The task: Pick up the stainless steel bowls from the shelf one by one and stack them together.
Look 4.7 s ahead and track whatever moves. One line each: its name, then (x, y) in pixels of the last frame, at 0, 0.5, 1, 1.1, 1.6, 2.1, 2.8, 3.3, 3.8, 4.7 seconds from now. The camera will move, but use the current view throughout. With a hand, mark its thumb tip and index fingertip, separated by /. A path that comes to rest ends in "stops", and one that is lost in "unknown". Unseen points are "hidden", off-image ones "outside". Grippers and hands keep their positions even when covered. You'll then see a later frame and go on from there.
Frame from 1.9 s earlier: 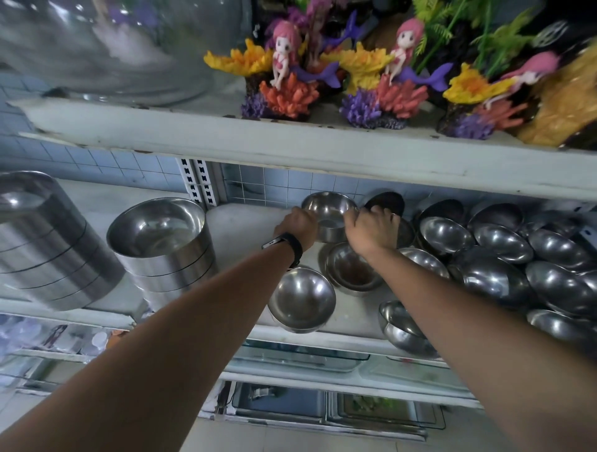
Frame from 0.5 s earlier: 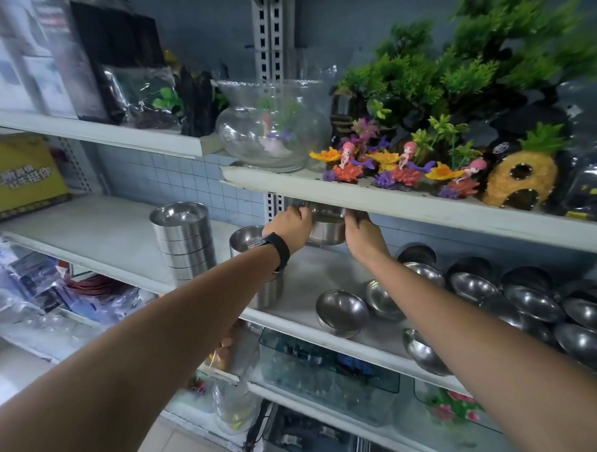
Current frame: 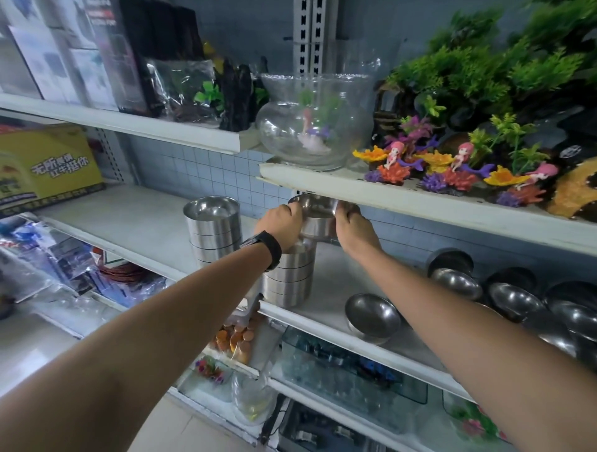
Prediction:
large straight-sided steel bowl: (316, 216) (289, 224) (286, 230) stops
left hand: (291, 205)/(288, 216) (256, 214)/(262, 224) (258, 221)/(264, 237) (257, 223)/(263, 237) (261, 223)/(265, 240) (269, 212)/(264, 218) (372, 231)/(359, 240) (397, 273)/(384, 278) (375, 283)/(365, 287) (356, 297)/(342, 299)
right hand: (343, 203)/(343, 220) (312, 207)/(320, 220) (307, 219)/(316, 230) (306, 220)/(315, 230) (309, 223)/(311, 241) (311, 215)/(320, 235) (422, 246)/(437, 256) (464, 298)/(480, 311) (444, 314)/(457, 323) (433, 301)/(441, 307)

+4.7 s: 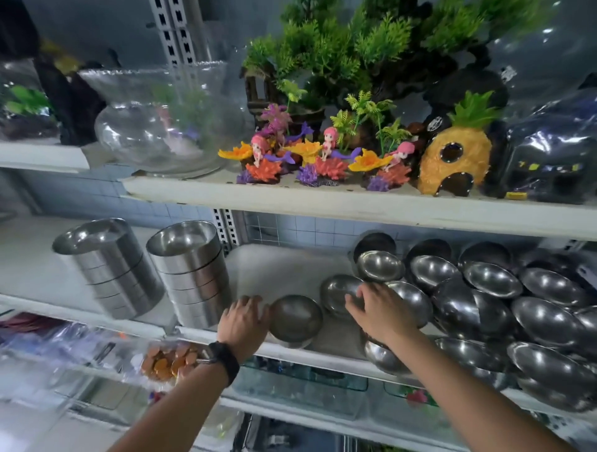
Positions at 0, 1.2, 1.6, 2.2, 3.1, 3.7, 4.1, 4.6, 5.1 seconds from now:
small round steel bowl: (295, 320) (295, 320) (300, 320) (301, 320) (280, 323) (279, 329) stops
small round steel bowl: (385, 354) (385, 354) (384, 347) (383, 329) (295, 293) (285, 304) (280, 308) stops
left hand: (269, 305)/(262, 308) (282, 299)/(289, 303) (278, 302)/(288, 303) (272, 301)/(281, 302) (256, 303)/(260, 308) (252, 308)/(257, 307) (247, 297)/(260, 310) (245, 289)/(260, 309) (246, 294)/(258, 305)
right hand: (348, 293)/(359, 296) (417, 339)/(428, 370) (406, 346)/(408, 357) (409, 334)/(391, 344) (319, 288)/(309, 280) (307, 293)/(301, 283) (303, 298)/(293, 289) (299, 300)/(284, 297) (294, 296)/(287, 296)

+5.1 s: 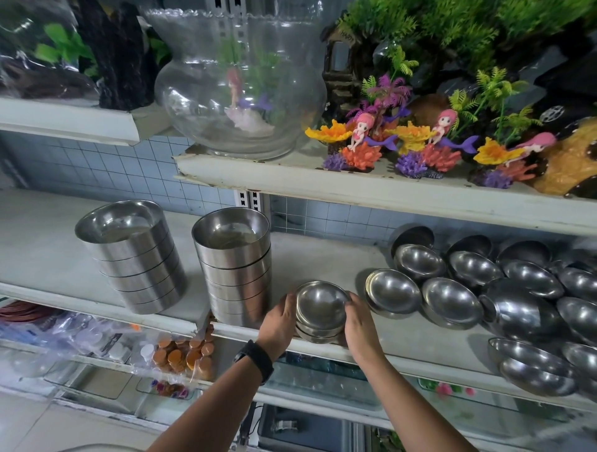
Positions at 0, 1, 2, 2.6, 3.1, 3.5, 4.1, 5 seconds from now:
small round steel bowl: (393, 292) (393, 292) (393, 292) (393, 292) (393, 292) (393, 292) (385, 292) (383, 275)
small round steel bowl: (451, 302) (451, 302) (451, 302) (451, 302) (451, 302) (451, 302) (450, 301) (443, 282)
left hand: (292, 290)/(299, 301) (301, 288)/(307, 291) (409, 270)/(393, 270) (431, 277)/(417, 279) (399, 267)/(380, 268) (385, 268)/(366, 266) (380, 270)/(365, 271) (369, 256)/(361, 259)
right hand: (344, 293)/(332, 292) (346, 302)/(337, 303) (495, 285)/(503, 297) (541, 294)/(551, 301) (518, 275)/(528, 281) (489, 263)/(501, 266) (458, 284)/(466, 284) (469, 266)/(464, 270)

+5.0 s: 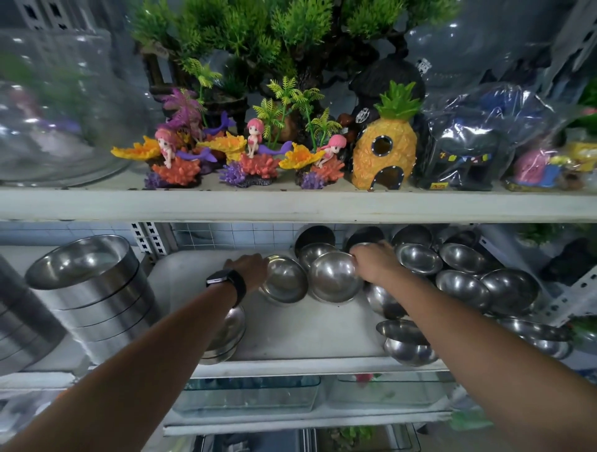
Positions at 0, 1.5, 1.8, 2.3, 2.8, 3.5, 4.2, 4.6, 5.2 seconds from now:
small round steel bowl: (283, 280) (210, 287) (209, 298) (208, 319) (211, 329) (216, 326) stops
small round steel bowl: (335, 277) (277, 273) (273, 273) (242, 282) (216, 303) stops
left hand: (265, 263)/(261, 267) (186, 327)/(184, 304) (172, 344)/(176, 315) (177, 305)/(177, 308) (170, 333)/(176, 334) (171, 313)/(172, 302) (180, 295)/(195, 309) (171, 327)/(139, 311) (185, 296)/(196, 302)
right hand: (356, 258)/(354, 262) (303, 262)/(294, 268) (299, 262)/(290, 269) (273, 265)/(261, 267) (246, 281)/(233, 287) (242, 286)/(231, 294) (245, 290)/(235, 294) (239, 292)/(234, 296) (239, 294)/(235, 298)

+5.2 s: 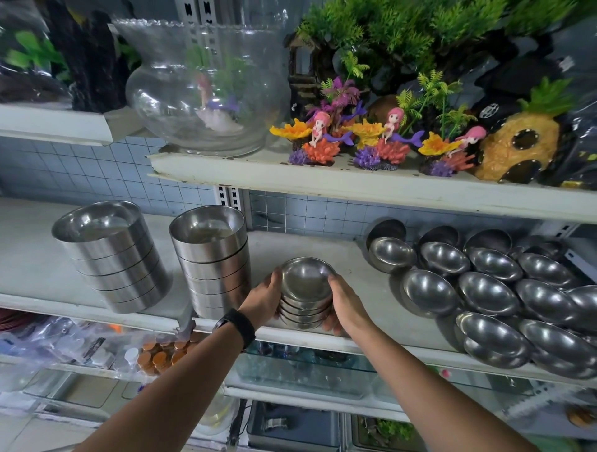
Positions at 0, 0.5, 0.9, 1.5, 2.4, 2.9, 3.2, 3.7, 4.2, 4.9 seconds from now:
small round steel bowl: (492, 339) (492, 339) (492, 339) (492, 339) (492, 339) (488, 339) (480, 342) (454, 307) (408, 268) (321, 253)
small round steel bowl: (557, 348) (557, 348) (557, 348) (557, 348) (557, 348) (557, 347) (549, 346) (548, 325) (482, 279) (397, 251)
left hand: (280, 267)/(282, 275) (298, 255)/(288, 253) (346, 246)/(344, 255) (441, 280)/(416, 292) (469, 323)/(455, 334) (464, 335)/(461, 345) (454, 328)/(454, 333) (427, 289)/(431, 298) (379, 251)/(380, 258) (288, 241)/(296, 240)
right hand: (330, 271)/(322, 276) (351, 256)/(344, 268) (407, 263)/(412, 281) (534, 309)/(551, 325) outside (593, 362)/outside (590, 351)/(571, 366) (596, 338)/(568, 351) (523, 277)/(501, 294) (432, 246)/(411, 264)

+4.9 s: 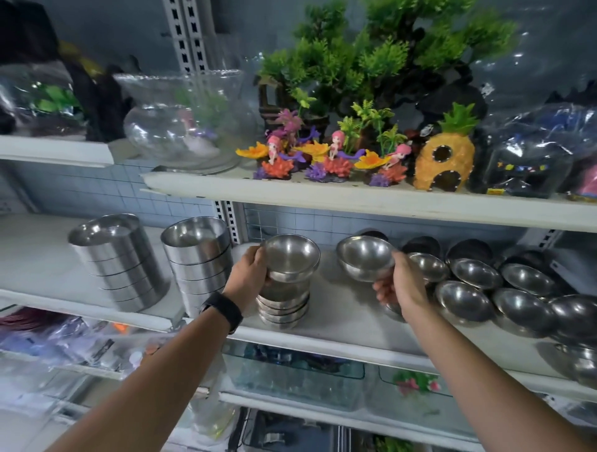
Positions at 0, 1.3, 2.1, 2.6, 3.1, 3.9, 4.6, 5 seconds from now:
small round steel bowl: (290, 257) (275, 276) (282, 287) stops
small round steel bowl: (366, 257) (296, 253) (279, 270) (281, 269) (280, 269) (286, 270) stops
left hand: (261, 247)/(269, 246) (246, 271)/(251, 266) (248, 256)/(253, 271) (258, 258)/(263, 273) (251, 264)/(249, 251) (289, 241)/(284, 249) (394, 270)/(374, 282) (418, 294)/(404, 296)
right hand: (394, 252)/(378, 269) (327, 244)/(318, 261) (312, 262)/(310, 278) (320, 272)/(312, 279) (311, 263)/(309, 280) (341, 252)/(351, 263) (457, 285)/(469, 297) (506, 307)/(515, 321)

